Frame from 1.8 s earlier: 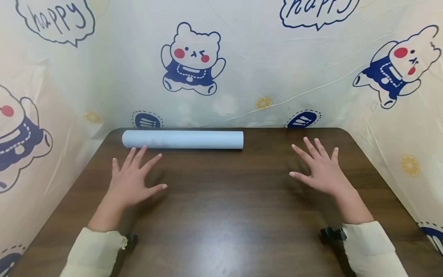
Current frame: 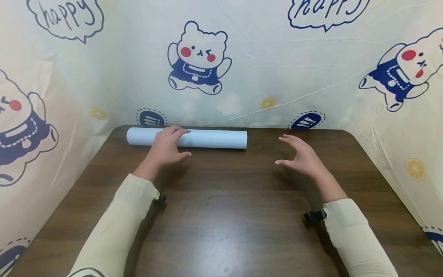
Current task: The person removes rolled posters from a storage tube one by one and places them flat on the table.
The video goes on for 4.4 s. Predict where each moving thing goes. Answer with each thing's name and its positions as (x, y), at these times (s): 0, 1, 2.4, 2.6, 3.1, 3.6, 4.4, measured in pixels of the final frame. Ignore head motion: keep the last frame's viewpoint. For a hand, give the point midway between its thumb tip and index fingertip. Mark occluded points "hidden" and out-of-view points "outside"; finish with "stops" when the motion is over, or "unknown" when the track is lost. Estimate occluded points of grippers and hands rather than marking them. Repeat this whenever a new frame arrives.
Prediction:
light blue storage tube: (187, 138) (187, 139) (191, 143) (193, 144) (199, 148) (196, 149) (187, 150)
left hand: (183, 142) (189, 136) (192, 144) (193, 145) (199, 150) (196, 151) (187, 152)
right hand: (272, 151) (265, 150) (265, 154) (264, 152) (258, 155) (257, 152) (268, 154)

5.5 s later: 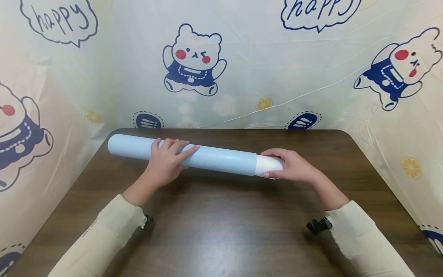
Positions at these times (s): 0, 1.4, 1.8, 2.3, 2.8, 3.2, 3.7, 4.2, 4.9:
light blue storage tube: (181, 154) (175, 158) (179, 158) (183, 159) (182, 163) (175, 163) (180, 160) (179, 163) (175, 163)
racing driver poster with white back: (270, 166) (274, 166) (276, 165) (275, 169) (274, 172) (276, 171) stops
left hand: (186, 157) (180, 161) (187, 160) (190, 162) (188, 165) (182, 165) (187, 164) (186, 166) (183, 166)
right hand: (257, 166) (273, 166) (266, 166) (259, 169) (263, 171) (268, 171) (261, 172) (262, 173) (267, 172)

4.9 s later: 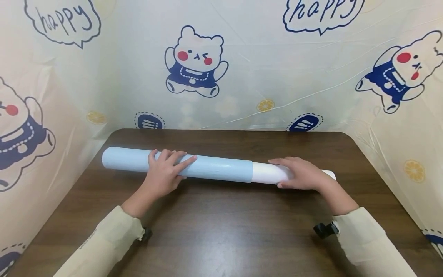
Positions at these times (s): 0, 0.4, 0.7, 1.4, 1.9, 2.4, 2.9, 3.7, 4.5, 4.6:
light blue storage tube: (176, 165) (179, 164) (179, 165) (177, 163) (173, 164) (169, 164) (165, 162) (149, 164) (134, 165) (129, 167)
racing driver poster with white back: (280, 175) (280, 175) (280, 175) (284, 173) (286, 173) (292, 173) (298, 173) (306, 175) (316, 171) (318, 171)
left hand: (184, 167) (186, 166) (185, 167) (183, 166) (179, 166) (173, 166) (169, 164) (157, 165) (144, 160) (140, 159)
right hand: (268, 174) (266, 174) (267, 173) (275, 173) (279, 173) (285, 173) (292, 174) (304, 176) (317, 174) (318, 174)

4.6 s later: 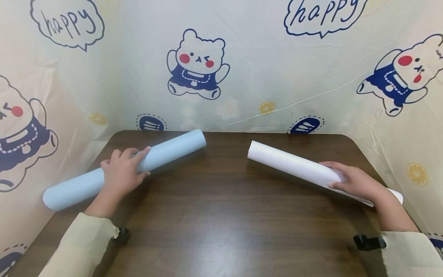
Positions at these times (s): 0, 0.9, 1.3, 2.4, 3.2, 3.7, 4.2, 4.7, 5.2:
light blue storage tube: (130, 168) (103, 172) (91, 174) (100, 169) stops
racing driver poster with white back: (318, 173) (313, 175) (310, 176) (305, 179) (299, 176) (295, 175) (282, 168) (254, 154) (240, 149)
left hand: (141, 160) (109, 158) (99, 161) (109, 155) (112, 155) (119, 153) (162, 152) (217, 158) (227, 150)
right hand: (319, 176) (312, 176) (309, 177) (304, 180) (298, 177) (295, 176) (286, 169) (259, 159) (242, 157)

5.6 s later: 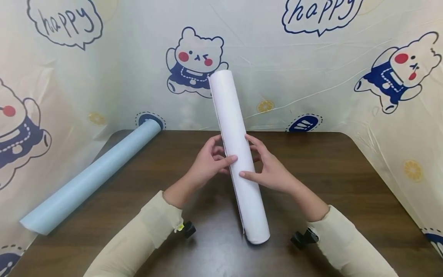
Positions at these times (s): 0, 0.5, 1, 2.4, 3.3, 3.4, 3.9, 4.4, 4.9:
racing driver poster with white back: (239, 157) (241, 170) (243, 178) (244, 183) (242, 187) (242, 187) (241, 186) stops
left hand: (225, 147) (223, 160) (218, 166) (209, 170) (193, 172) (191, 172) (183, 174) (176, 174) (170, 173)
right hand: (237, 154) (238, 163) (238, 175) (246, 187) (262, 184) (263, 184) (268, 183) (275, 181) (285, 181)

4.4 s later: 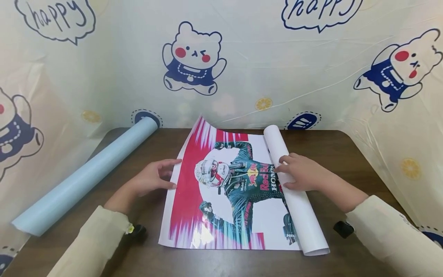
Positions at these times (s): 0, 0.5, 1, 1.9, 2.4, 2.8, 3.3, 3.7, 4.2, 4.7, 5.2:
racing driver poster with white back: (239, 184) (239, 182) (241, 182) (246, 182) (249, 182) (245, 179) (246, 179) (247, 179) (248, 181) stops
left hand: (173, 173) (167, 173) (165, 174) (165, 174) (165, 175) (157, 175) (157, 180) (156, 180) (158, 183) (161, 180) (163, 181)
right hand: (274, 180) (284, 180) (288, 180) (302, 178) (306, 177) (317, 168) (328, 178) (335, 181) (331, 185) (329, 181) (326, 180)

